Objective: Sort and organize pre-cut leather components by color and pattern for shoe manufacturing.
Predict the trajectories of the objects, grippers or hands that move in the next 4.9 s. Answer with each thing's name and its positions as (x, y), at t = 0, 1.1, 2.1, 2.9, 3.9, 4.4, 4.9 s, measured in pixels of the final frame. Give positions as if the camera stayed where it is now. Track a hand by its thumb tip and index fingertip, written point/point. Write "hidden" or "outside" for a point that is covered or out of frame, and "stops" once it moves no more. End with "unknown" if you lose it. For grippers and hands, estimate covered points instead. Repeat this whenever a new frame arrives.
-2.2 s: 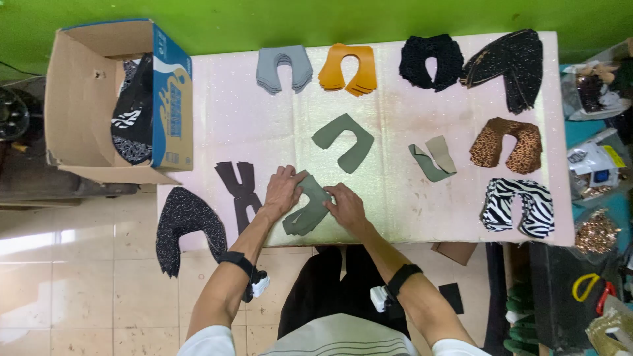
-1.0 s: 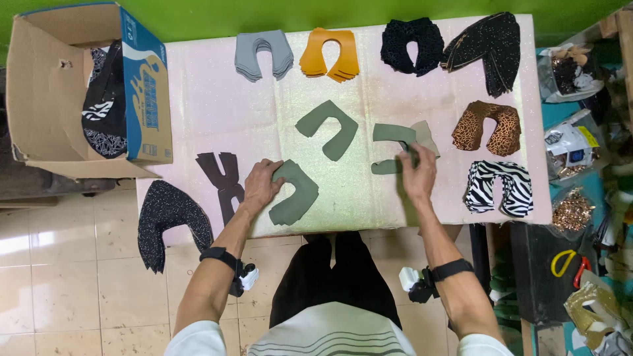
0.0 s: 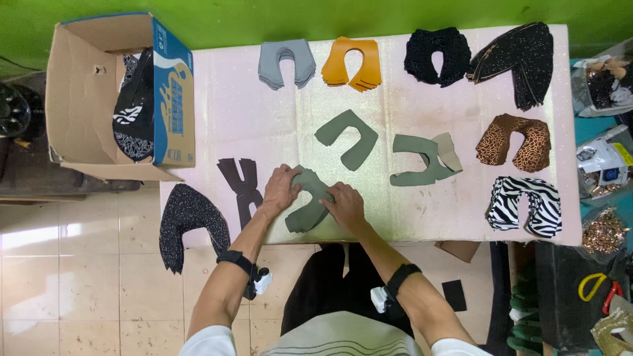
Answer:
loose pile of olive green leather pieces: (309, 202) (309, 202) (309, 202) (309, 202) (326, 195) stops
olive green U-shaped leather piece: (311, 198) (349, 145) (347, 139) (344, 129) stops
left hand: (300, 187)/(299, 172) (334, 129)/(345, 120) (322, 137)/(319, 125) (311, 143)/(303, 134) (303, 200)/(302, 194) (301, 194)/(297, 188) (301, 196)/(300, 174)
right hand: (320, 203)/(326, 191) (366, 152)/(367, 144) (360, 147)/(379, 138) (366, 124)/(372, 117) (339, 186)/(345, 172) (334, 182)/(333, 162) (332, 177)/(331, 171)

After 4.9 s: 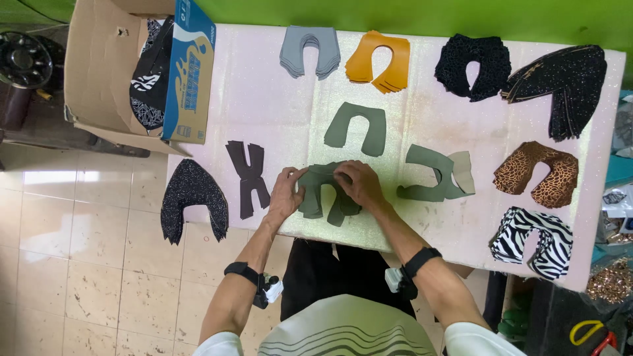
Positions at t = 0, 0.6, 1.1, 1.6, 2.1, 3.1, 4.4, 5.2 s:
olive green U-shaped leather piece: (330, 188) (342, 176) (358, 159) (365, 142) (359, 123) (358, 119) hidden hidden
olive green U-shaped leather piece: hidden hidden hidden (335, 184) (335, 184) (337, 167) (361, 118) (361, 118)
olive green U-shaped leather piece: hidden hidden hidden hidden hidden hidden (334, 183) (359, 143)
left hand: (304, 189)/(306, 167) (328, 173)/(327, 163) (341, 153)/(348, 133) (342, 142)/(344, 127) (336, 121)/(333, 106) (319, 149)/(320, 144) (327, 155)/(332, 146) (338, 136)/(342, 126)
right hand: (337, 175)/(338, 169) (351, 163)/(348, 159) (379, 147)/(375, 144) (383, 147)/(382, 125) (372, 134)/(384, 110) (362, 152)/(358, 149) (352, 170)/(346, 153) (380, 140)/(378, 125)

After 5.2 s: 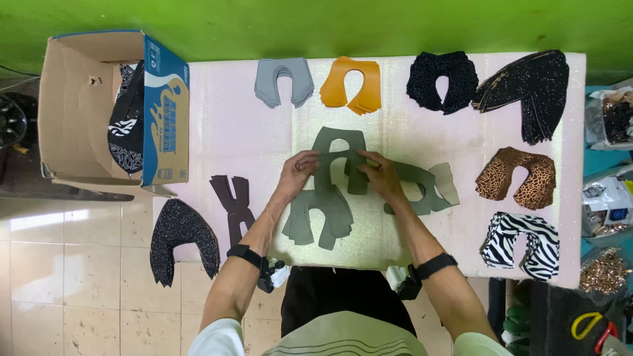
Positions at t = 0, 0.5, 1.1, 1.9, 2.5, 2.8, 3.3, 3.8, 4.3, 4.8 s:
olive green U-shaped leather piece: (339, 171) (338, 156) (341, 152) (338, 148) (338, 148) (338, 148) hidden hidden hidden hidden
olive green U-shaped leather piece: hidden (320, 216) (320, 216) (318, 210) (332, 196) (336, 177) (340, 152) (339, 151) stops
olive green U-shaped leather piece: hidden hidden hidden hidden hidden hidden (319, 214) (319, 214) (318, 206) (332, 183)
left hand: (318, 166)/(321, 155) (315, 143)/(314, 139) (336, 156)/(318, 128) (313, 198)/(315, 187) (314, 196)/(315, 181) (317, 167)/(316, 161) (318, 156)/(323, 139) (314, 157)/(314, 144) (318, 198)/(319, 188) (319, 174)/(321, 162)
right hand: (359, 166)/(356, 152) (355, 160)/(361, 143) (347, 152)/(351, 130) (329, 201)/(322, 190) (348, 179)/(350, 174) (354, 176)/(353, 157) (357, 157)/(362, 141) (351, 164)/(357, 145) (331, 195)/(333, 189) (350, 174)/(348, 169)

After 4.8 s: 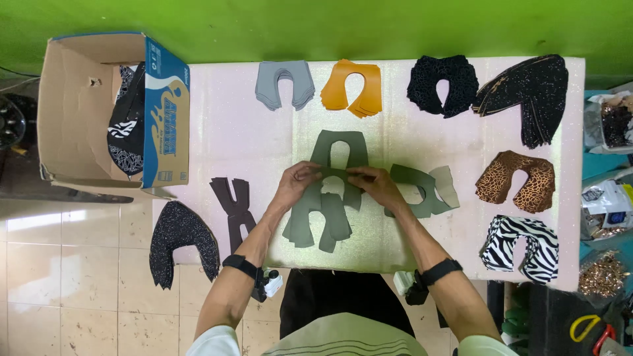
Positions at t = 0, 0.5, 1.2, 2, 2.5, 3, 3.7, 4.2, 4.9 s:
olive green U-shaped leather piece: (332, 188) (339, 156) (339, 156) (340, 154) hidden hidden hidden hidden hidden
olive green U-shaped leather piece: hidden (317, 220) (317, 220) (331, 194) (339, 163) (339, 156) (340, 153) (340, 153) hidden
olive green U-shaped leather piece: hidden hidden hidden hidden (317, 222) (317, 222) (318, 216) (336, 192) (340, 156)
left hand: (320, 178)/(322, 167) (316, 163)/(324, 143) (313, 164)/(316, 151) (318, 194)/(322, 174) (316, 169)/(325, 153) (315, 158)/(321, 141) (318, 201)/(318, 188) (315, 186)/(321, 175) (319, 165)/(325, 145)
right hand: (351, 179)/(349, 173) (356, 161)/(359, 144) (348, 175)/(352, 164) (350, 185)/(346, 184) (355, 170)/(356, 155) (357, 162)/(360, 143) (330, 204)/(329, 200) (352, 179)/(352, 178) (364, 165)/(360, 142)

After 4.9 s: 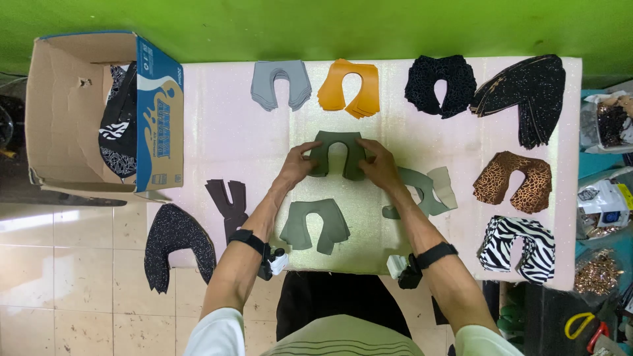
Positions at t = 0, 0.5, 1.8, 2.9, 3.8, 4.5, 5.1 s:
olive green U-shaped leather piece: (315, 222) (315, 222) (314, 218) (335, 153) (334, 152) hidden hidden
olive green U-shaped leather piece: hidden hidden hidden (313, 222) (315, 214) (336, 164) (335, 159)
left hand: (315, 164)/(322, 143) (311, 167)/(312, 150) (309, 217)/(310, 211) (318, 160)/(317, 142) (313, 213)/(314, 203) (315, 165)/(319, 156) (315, 165)/(315, 152)
right hand: (361, 163)/(357, 140) (344, 180)/(344, 167) (324, 216)/(323, 209) (351, 164)/(357, 139) (327, 210)/(328, 204) (355, 174)/(356, 154) (355, 171)/(355, 151)

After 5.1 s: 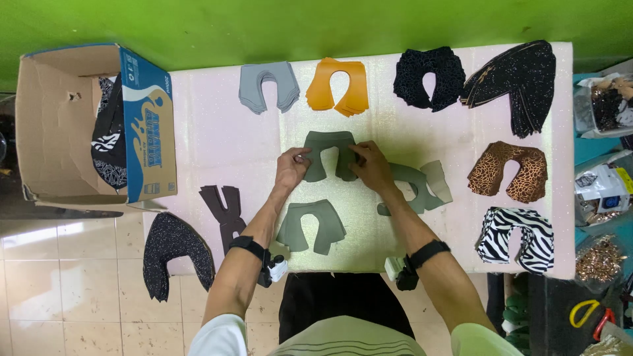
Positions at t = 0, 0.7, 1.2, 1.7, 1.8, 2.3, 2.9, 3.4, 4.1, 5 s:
left hand: (310, 162)/(310, 149) (313, 159)/(310, 139) (335, 156)/(334, 148) (324, 156)/(314, 125) (323, 153)/(313, 125) (301, 162)/(308, 148) (312, 156)/(308, 146) (308, 143)/(308, 139) (313, 147)/(311, 130) (310, 210)/(314, 196)
right hand: (350, 166)/(349, 146) (342, 150)/(346, 139) (342, 154)/(347, 148) (350, 140)/(349, 137) (349, 139)/(348, 138) (342, 147)/(346, 140) (340, 143)/(345, 140) (340, 150)/(351, 131) (332, 146)/(328, 137) (321, 201)/(321, 193)

